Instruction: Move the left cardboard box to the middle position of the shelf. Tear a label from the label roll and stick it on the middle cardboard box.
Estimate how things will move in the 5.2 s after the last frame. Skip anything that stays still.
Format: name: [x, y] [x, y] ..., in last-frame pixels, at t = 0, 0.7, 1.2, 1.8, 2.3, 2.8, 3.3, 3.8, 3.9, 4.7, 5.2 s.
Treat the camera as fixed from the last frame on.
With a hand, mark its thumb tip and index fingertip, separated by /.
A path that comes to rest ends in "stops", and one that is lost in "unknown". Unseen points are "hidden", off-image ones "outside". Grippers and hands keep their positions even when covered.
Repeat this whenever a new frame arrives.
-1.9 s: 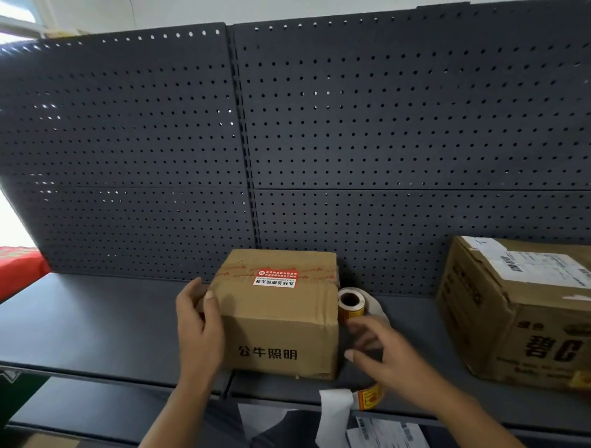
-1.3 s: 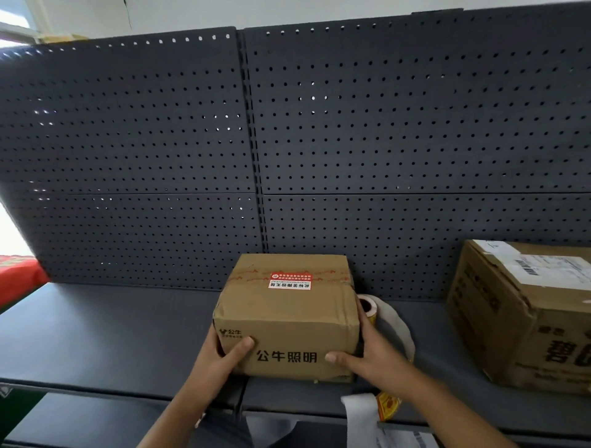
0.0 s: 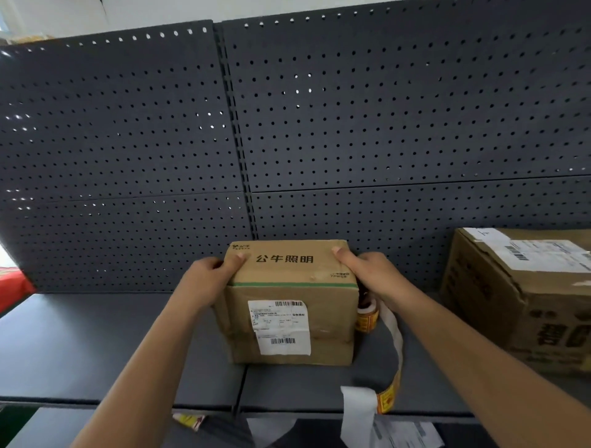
label roll with trailing backing strip: [367, 314] [369, 309] [371, 310] [375, 310] [377, 301] [374, 301] [374, 302] [373, 303] [373, 303] [370, 307] [372, 311]
yellow and red fragile sticker: [386, 399] [386, 399] [385, 377] [386, 352] [376, 324] [372, 323] [372, 338] [372, 343] [371, 343] [411, 301] [400, 274]
left hand: [246, 250]/[235, 269] [398, 380]/[393, 364] [366, 375]/[368, 360] [375, 355]/[375, 341] [368, 336]/[371, 344] [370, 336]/[377, 342] [374, 341]/[374, 354] [383, 357]/[378, 349] [384, 354]/[377, 355] [367, 364]/[356, 372] [387, 315]/[383, 321]
right hand: [333, 246]/[341, 276] [369, 329]/[374, 339] [390, 387]/[372, 359] [384, 355]/[383, 350] [381, 354]/[388, 338] [383, 345]/[382, 344] [384, 349]/[380, 349] [382, 349]/[377, 350] [382, 349]/[377, 350] [429, 308]/[433, 314] [416, 287]/[429, 295]

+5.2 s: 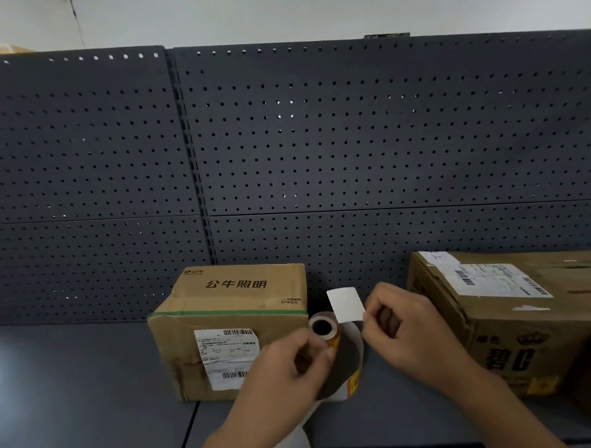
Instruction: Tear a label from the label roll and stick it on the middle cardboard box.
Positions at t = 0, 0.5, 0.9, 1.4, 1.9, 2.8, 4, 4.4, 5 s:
yellow and red fragile sticker: [345, 305] [308, 321] [298, 322] [282, 332] [271, 343] [271, 279] [282, 297] [281, 301] [286, 306]
left hand: [333, 347]/[330, 354] [308, 305]/[314, 319] [296, 312]/[300, 318] [283, 322]/[289, 324] [273, 336]/[256, 298] [276, 273]/[261, 260] [283, 292]/[288, 273] [282, 293]/[287, 281] [279, 293]/[288, 290]
right hand: [362, 318]/[373, 326] [329, 339]/[331, 332] [332, 299]/[328, 328] [305, 327]/[302, 331] [293, 341]/[295, 344] [292, 274]/[309, 235] [292, 293]/[300, 279] [292, 286]/[297, 280] [296, 289]/[301, 292]

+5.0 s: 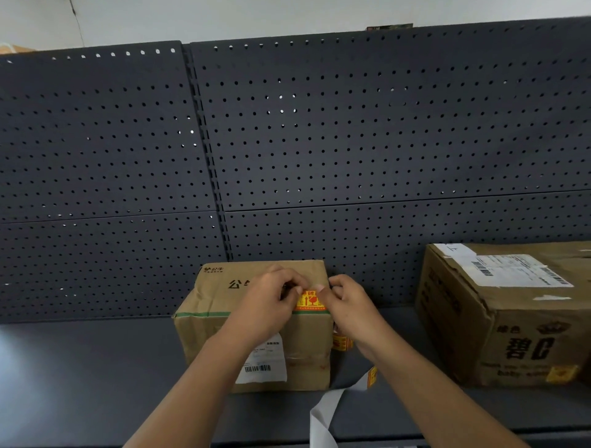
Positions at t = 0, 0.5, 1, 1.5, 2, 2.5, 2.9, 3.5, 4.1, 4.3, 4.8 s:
left hand: [300, 286]/[309, 283] [301, 282]/[293, 272] [299, 278]/[299, 261] [297, 282]/[298, 261] [298, 285]/[299, 261] [297, 286]/[299, 263] [298, 286]/[300, 262] [297, 284]/[298, 263] [294, 280]/[298, 261] [251, 256]/[261, 242] [214, 273]/[203, 277]
right hand: [316, 282]/[320, 285] [313, 277]/[318, 287] [320, 273]/[319, 285] [324, 274]/[316, 286] [317, 280]/[316, 286] [322, 283]/[323, 284] [316, 277]/[323, 279] [315, 278]/[319, 285] [324, 272]/[318, 289] [338, 264]/[330, 286] [320, 284]/[314, 279]

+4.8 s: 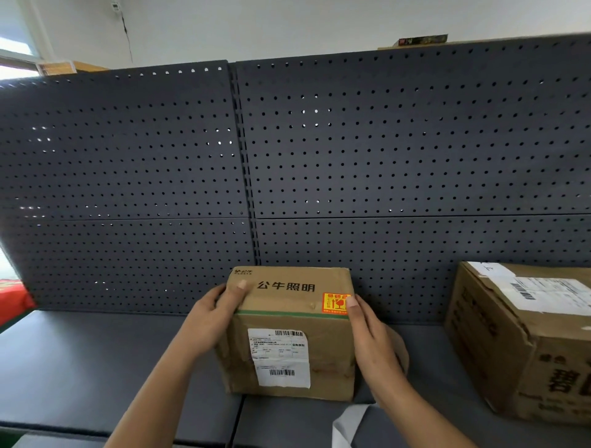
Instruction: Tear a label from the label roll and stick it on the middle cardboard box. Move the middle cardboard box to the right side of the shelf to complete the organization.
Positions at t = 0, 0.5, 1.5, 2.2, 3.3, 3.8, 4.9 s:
small cardboard box with green stripe: [287, 331] [272, 309] [286, 322] [290, 323] stops
label roll with trailing backing strip: [369, 350] [369, 350] [369, 350] [369, 350] [369, 350] [369, 350] [378, 341]
left hand: [246, 277]/[234, 281] [207, 280]/[216, 290] [207, 310]/[232, 306] [231, 267]/[239, 258] [225, 360]/[239, 348] [225, 294]/[228, 287] [376, 415]/[367, 384]
right hand: [349, 296]/[341, 290] [318, 266]/[313, 241] [240, 296]/[237, 282] [339, 270]/[331, 274] [228, 315]/[239, 305] [242, 304]/[235, 302] [393, 396]/[363, 379]

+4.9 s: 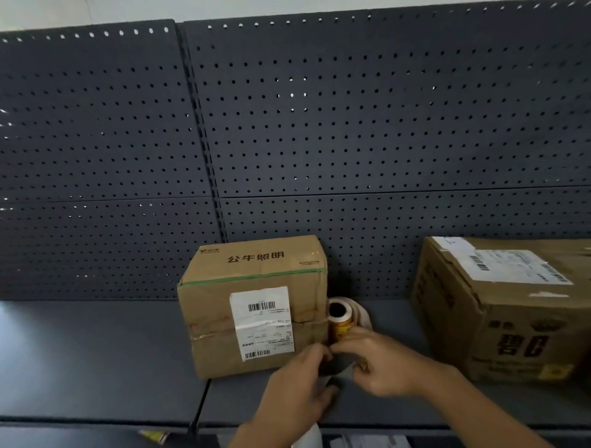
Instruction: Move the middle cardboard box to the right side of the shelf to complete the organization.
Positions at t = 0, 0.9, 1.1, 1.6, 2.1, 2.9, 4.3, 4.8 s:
yellow and red fragile sticker: hidden [354, 350] [353, 357] [339, 335] [340, 348] [369, 316] [332, 302] [315, 279]
left hand: [338, 386]/[330, 358] [362, 368]/[351, 356] [350, 364]/[347, 367] [340, 347]/[343, 352] [346, 347]/[351, 352] [342, 365]/[327, 356] [314, 302]/[320, 303] [298, 272]/[298, 282]
right hand: [354, 367]/[327, 353] [357, 342]/[343, 335] [356, 342]/[343, 329] [343, 353]/[339, 334] [352, 348]/[345, 343] [382, 313]/[379, 317] [352, 303]/[357, 294] [329, 280]/[341, 269]

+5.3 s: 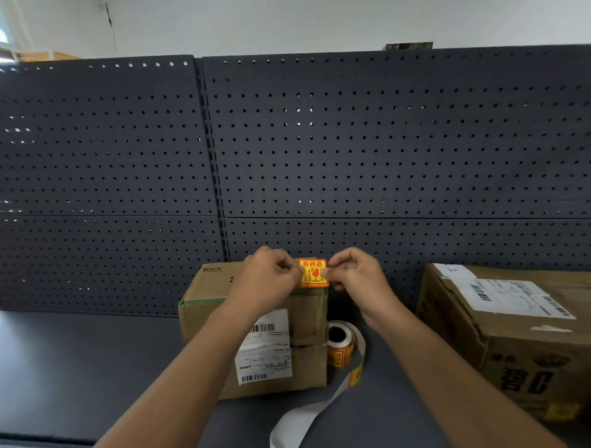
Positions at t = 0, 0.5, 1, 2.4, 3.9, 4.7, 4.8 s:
yellow and red fragile sticker: [313, 272] [309, 280] [308, 283] [307, 296] [311, 302] stops
left hand: [302, 265]/[297, 277] [299, 273]/[295, 286] [301, 279]/[294, 290] [295, 278]/[288, 277] [299, 285]/[302, 266] [306, 290]/[301, 267] [304, 292]/[302, 269]
right hand: [322, 272]/[329, 265] [318, 278]/[325, 273] [316, 283]/[323, 276] [321, 278]/[321, 282] [323, 283]/[322, 287] stops

